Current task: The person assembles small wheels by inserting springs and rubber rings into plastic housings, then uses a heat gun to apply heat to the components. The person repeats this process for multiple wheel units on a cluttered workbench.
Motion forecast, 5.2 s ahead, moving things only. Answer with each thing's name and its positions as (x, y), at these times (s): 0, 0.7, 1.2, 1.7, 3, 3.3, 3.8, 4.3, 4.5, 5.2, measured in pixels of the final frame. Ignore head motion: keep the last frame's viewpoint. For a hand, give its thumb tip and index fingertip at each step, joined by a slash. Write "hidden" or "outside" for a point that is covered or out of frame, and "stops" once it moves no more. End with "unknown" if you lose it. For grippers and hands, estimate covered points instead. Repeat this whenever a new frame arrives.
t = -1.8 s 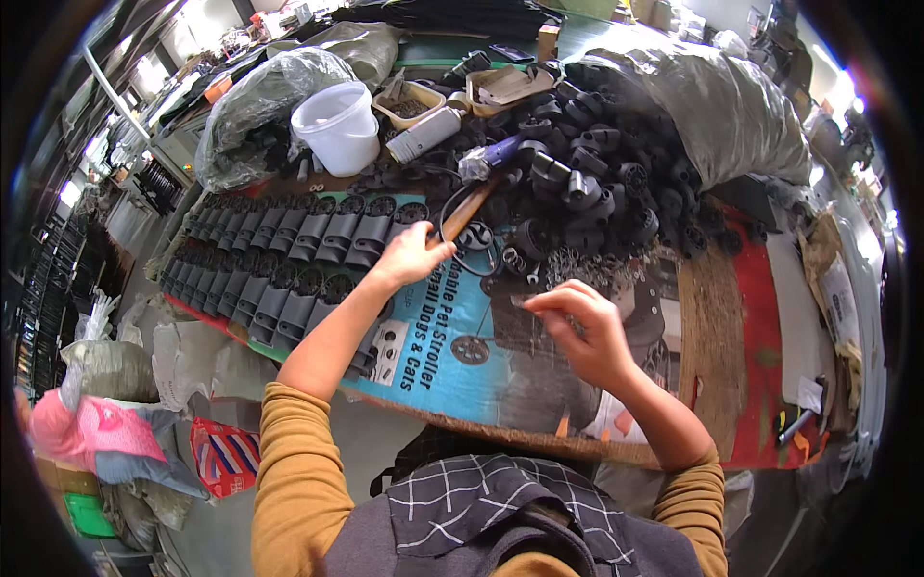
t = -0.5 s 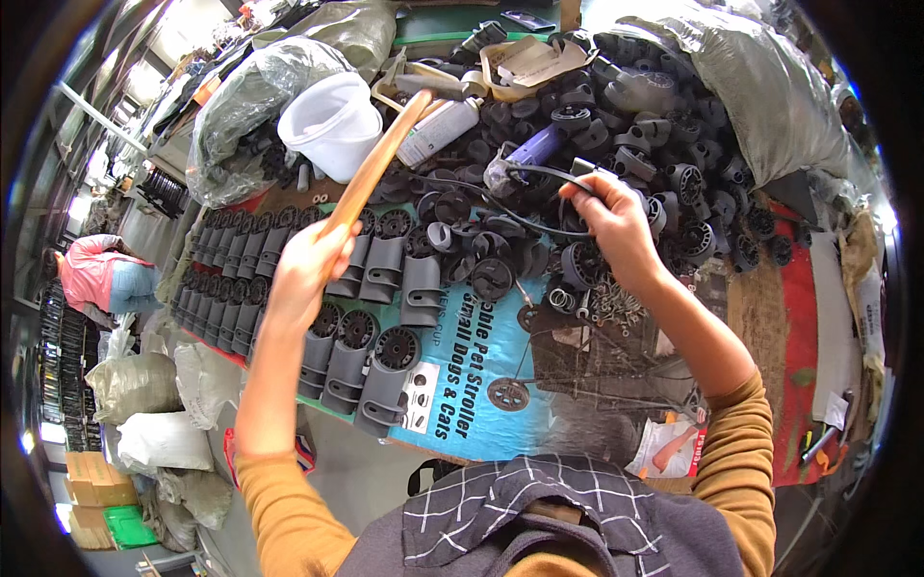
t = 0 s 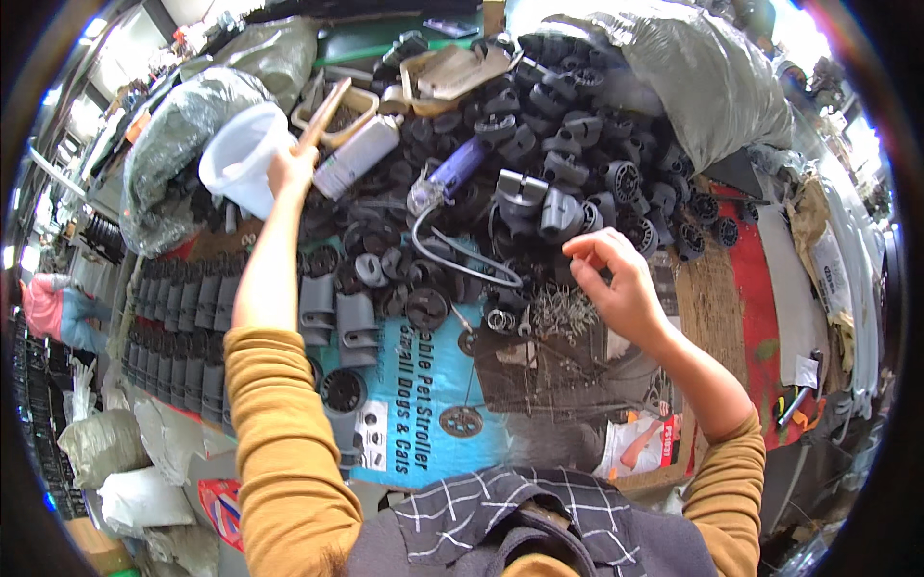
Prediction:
wooden stick: (319, 121) (322, 129) (326, 139) hidden hidden hidden hidden hidden hidden hidden
long grey plastic housing: (341, 410) (341, 413) (509, 470) (509, 470) (509, 470) (509, 470) (525, 436) (525, 441) (527, 441) (538, 452)
round dark plastic joint cap: hidden hidden hidden hidden (527, 244) (543, 363) (590, 379) (536, 380) (539, 386) (558, 392)
left hand: (322, 148)/(304, 152) (354, 425)/(334, 381) (478, 373)/(447, 340) (515, 409)/(517, 380) (532, 406)/(489, 348) (536, 384)/(517, 343) (536, 422)/(506, 351) (536, 412)/(515, 360) (524, 402)/(515, 366) (566, 379)/(544, 364)
right hand: (578, 264)/(572, 250) (443, 396)/(423, 349) (567, 384)/(575, 343) (522, 396)/(523, 371) (534, 260)/(543, 235) (573, 379)/(562, 341) (596, 386)/(600, 361) (543, 399)/(543, 374) (548, 402)/(548, 377) (554, 414)/(575, 361)

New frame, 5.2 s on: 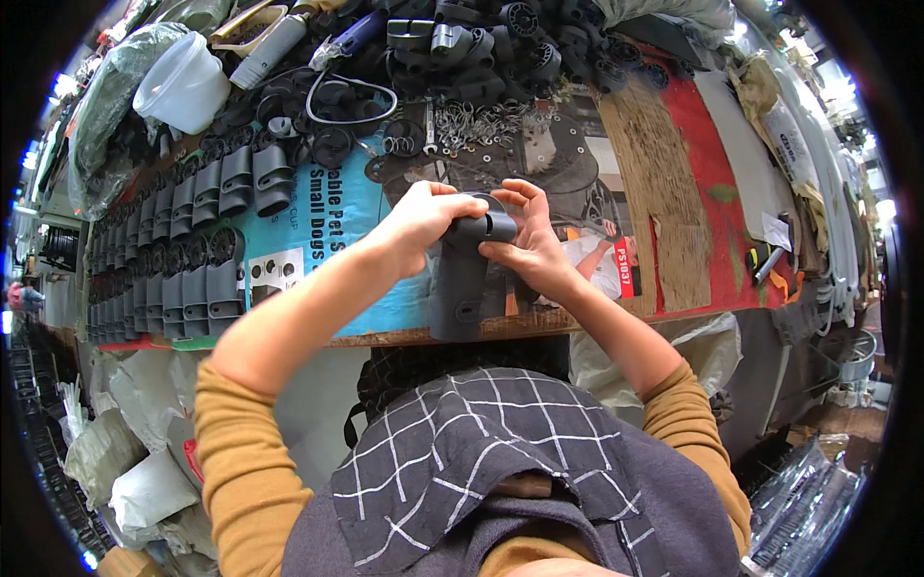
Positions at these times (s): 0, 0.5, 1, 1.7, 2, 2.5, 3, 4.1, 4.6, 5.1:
purple corded electric screwdriver: (355, 38) (355, 38) (355, 38) (355, 38) (355, 38) (355, 38) (355, 38) (355, 38) (359, 47) outside
long grey plastic housing: (461, 274) (469, 282) (494, 238) (456, 278) (450, 272) (441, 273) (444, 271) (459, 268) (459, 260) (457, 270)
round dark plastic joint cap: (484, 222) (465, 245) (456, 227) (449, 241) (450, 243) (452, 240) (456, 238) (468, 229) hidden hidden
left hand: (484, 199)/(465, 198) (498, 284)/(451, 239) (471, 245)/(440, 185) (478, 246)/(450, 211) (476, 254)/(457, 217) (480, 249)/(445, 206) (485, 245)/(447, 203) (489, 231)/(474, 227) (498, 241)/(483, 238) (497, 234)/(478, 233)
right hand: (483, 246)/(498, 191) (478, 300)/(474, 248) (471, 244)/(472, 221) (468, 223)/(458, 230) (490, 188)/(492, 189) (458, 219)/(466, 215) (497, 175)/(499, 172) (477, 182)/(486, 182) (378, 39)/(353, 41) outside

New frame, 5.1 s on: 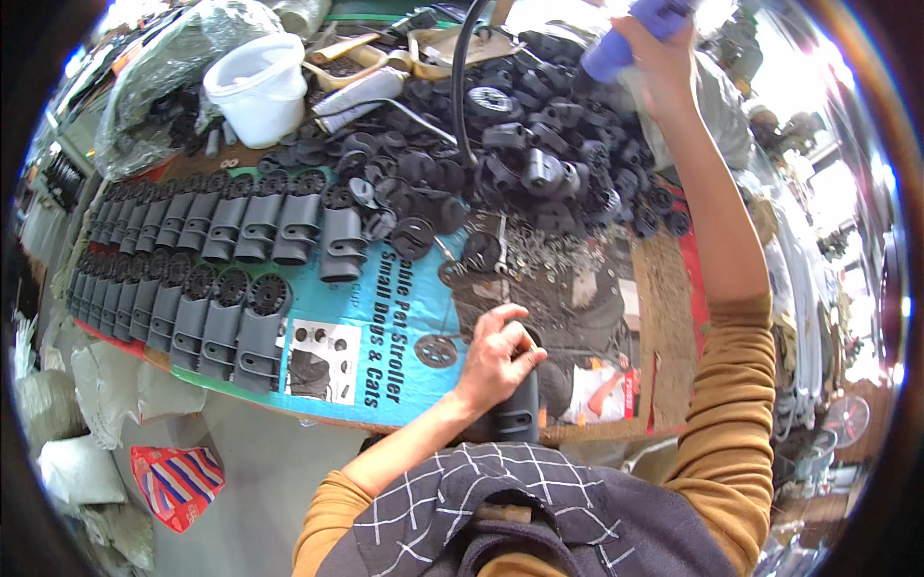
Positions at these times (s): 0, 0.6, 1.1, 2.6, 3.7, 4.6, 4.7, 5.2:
purple corded electric screwdriver: (630, 40) (682, 327) (662, 332) (603, 373) (685, 287) (653, 301) stops
long grey plastic housing: (515, 387) (517, 386) (515, 387) (514, 395) (514, 386) (711, 302) stops
long grey plastic housing: (341, 237) (341, 237) (341, 237) (341, 237) (341, 237) (338, 236) (337, 238) (391, 321)
round dark plastic joint cap: hidden (501, 330) (518, 334) hidden (519, 332) (654, 315) (658, 314) (725, 303)
left hand: (541, 356)/(525, 351) (535, 348)/(521, 344) (539, 353)/(526, 344) (531, 352)/(525, 329) (537, 344)/(526, 316) (351, 230)/(323, 192) (352, 228)/(324, 184) (409, 319)/(380, 249)
right hand: (615, 9)/(631, 3) (661, 315)/(673, 297) (705, 325)/(672, 262) (619, 384)/(606, 292) (685, 268)/(670, 256) (706, 285)/(716, 283) (700, 282)/(712, 275) (493, 281)/(503, 277)

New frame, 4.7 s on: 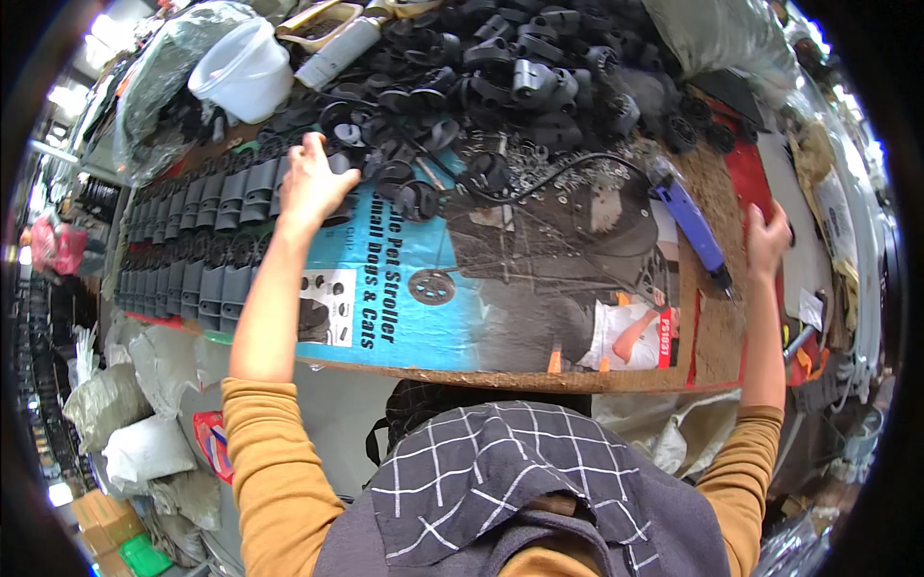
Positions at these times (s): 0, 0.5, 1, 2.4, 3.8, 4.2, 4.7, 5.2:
long grey plastic housing: (335, 188) (379, 262) (524, 316) (542, 322) (540, 324) (540, 324) (543, 320) (545, 329)
round dark plastic joint cap: (707, 242) (782, 233) stops
round dark plastic joint cap: hidden hidden hidden hidden (530, 126) (525, 198) (603, 260) (551, 273)
metal coil spring: hidden hidden (497, 178) (560, 258) (547, 274) (547, 274) (547, 274) hidden
left hand: (349, 176)/(315, 140) (397, 256)/(360, 190) (462, 232)/(457, 213) (548, 313)/(523, 246) (519, 207)/(499, 180) (500, 189)/(503, 172) (543, 316)/(519, 248) (536, 293)/(521, 257)
right hand: (752, 209)/(766, 203) (489, 208)/(501, 202) (493, 174)/(501, 166) (573, 270)/(567, 249) (548, 131)/(541, 111) (542, 218)/(552, 163) (602, 284)/(615, 255) (560, 288)/(551, 257)

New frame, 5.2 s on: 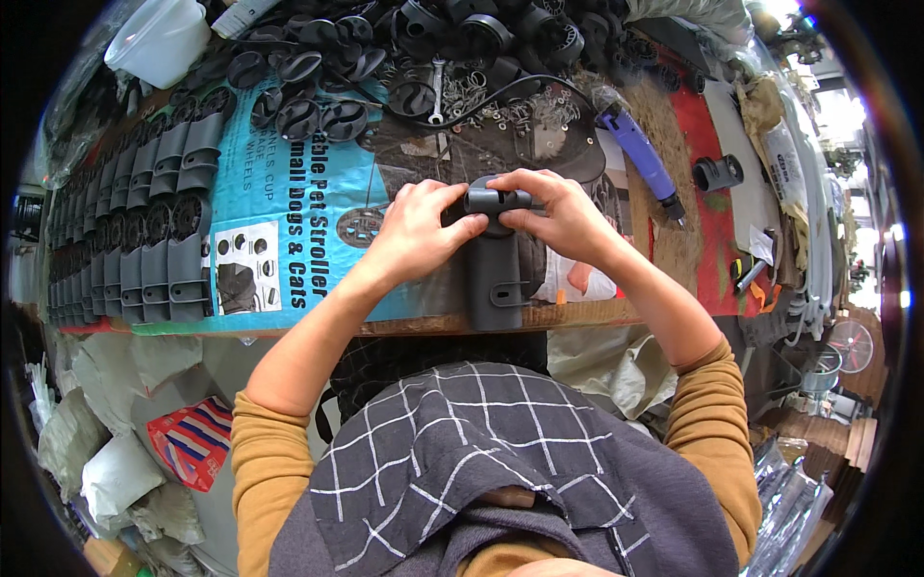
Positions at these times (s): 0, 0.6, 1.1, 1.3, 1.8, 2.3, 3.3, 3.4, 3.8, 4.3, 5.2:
long grey plastic housing: (494, 264) (505, 272) (500, 288) (513, 240) (460, 273) (455, 271) (458, 271) (457, 271) (456, 272) (458, 273) (476, 262)
round dark plastic joint cap: (495, 203) (508, 216) (489, 254) (469, 212) (451, 220) (454, 223) (458, 221) (458, 220) (459, 220) (456, 219) (471, 204)
left hand: (480, 226)/(459, 190) (513, 194)/(490, 199) (515, 295)/(475, 225) (468, 248)/(430, 185) (484, 232)/(448, 184) (486, 237)/(455, 187) (489, 234)/(458, 186) (489, 234)/(457, 185) (489, 234)/(459, 185) (487, 235)/(458, 184) (497, 226)/(487, 219)
right hand: (506, 219)/(494, 186) (510, 227)/(515, 181) (495, 306)/(502, 251) (482, 239)/(487, 214) (472, 210)/(463, 202) (506, 125)/(510, 120) (649, 79)/(642, 80) (572, 117)/(574, 118) (505, 151)/(509, 148) (487, 208)/(492, 206) (578, 160)/(599, 141)

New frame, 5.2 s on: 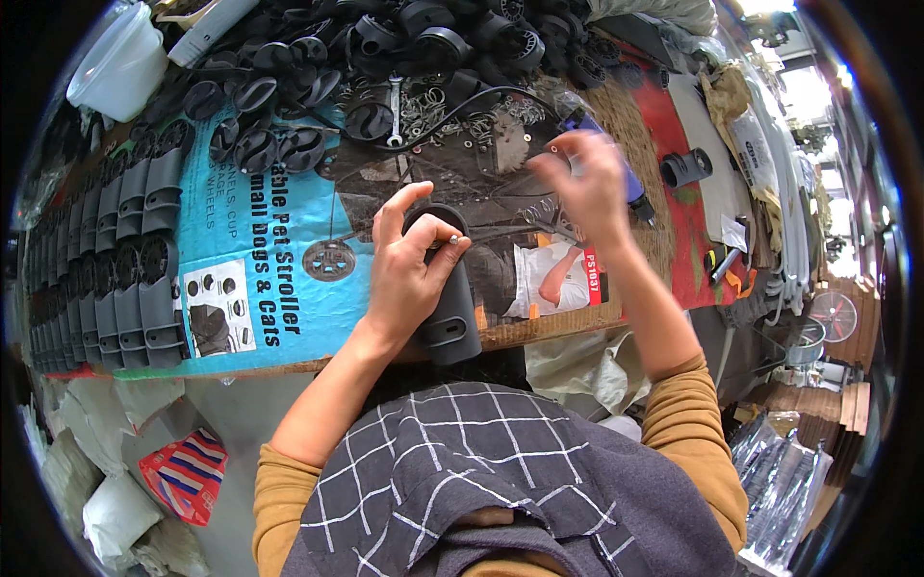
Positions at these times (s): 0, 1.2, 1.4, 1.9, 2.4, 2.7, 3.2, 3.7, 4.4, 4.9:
purple corded electric screwdriver: (621, 169) (641, 208) (641, 216) (613, 238) (590, 237) (568, 226) (509, 232) (664, 110) (608, 162) (608, 162)
long grey plastic housing: (445, 286) (433, 290) (432, 291) (433, 295) (430, 294) (430, 296) (429, 291) (433, 291) (682, 160) (709, 119)
round dark plastic joint cap: (436, 226) (428, 231) (427, 230) (429, 242) (428, 238) (427, 235) (426, 231) (432, 237) (696, 135) (720, 133)
left hand: (463, 247)/(453, 240) (469, 244)/(456, 237) (470, 244)/(456, 238) (468, 243)/(456, 225) (466, 244)/(450, 231) (464, 240)/(451, 197) (460, 235)/(450, 197) (454, 227)/(445, 195) (431, 186)/(406, 149) (179, 291)/(134, 263)
right hand: (542, 171)/(563, 149) (696, 231)/(587, 157) (696, 242)/(579, 165) (614, 273)/(557, 162) (564, 271)/(554, 132) (528, 258)/(532, 125) (490, 277)/(473, 133) (637, 93)/(651, 91) (684, 148)/(664, 148) (538, 196)/(552, 199)

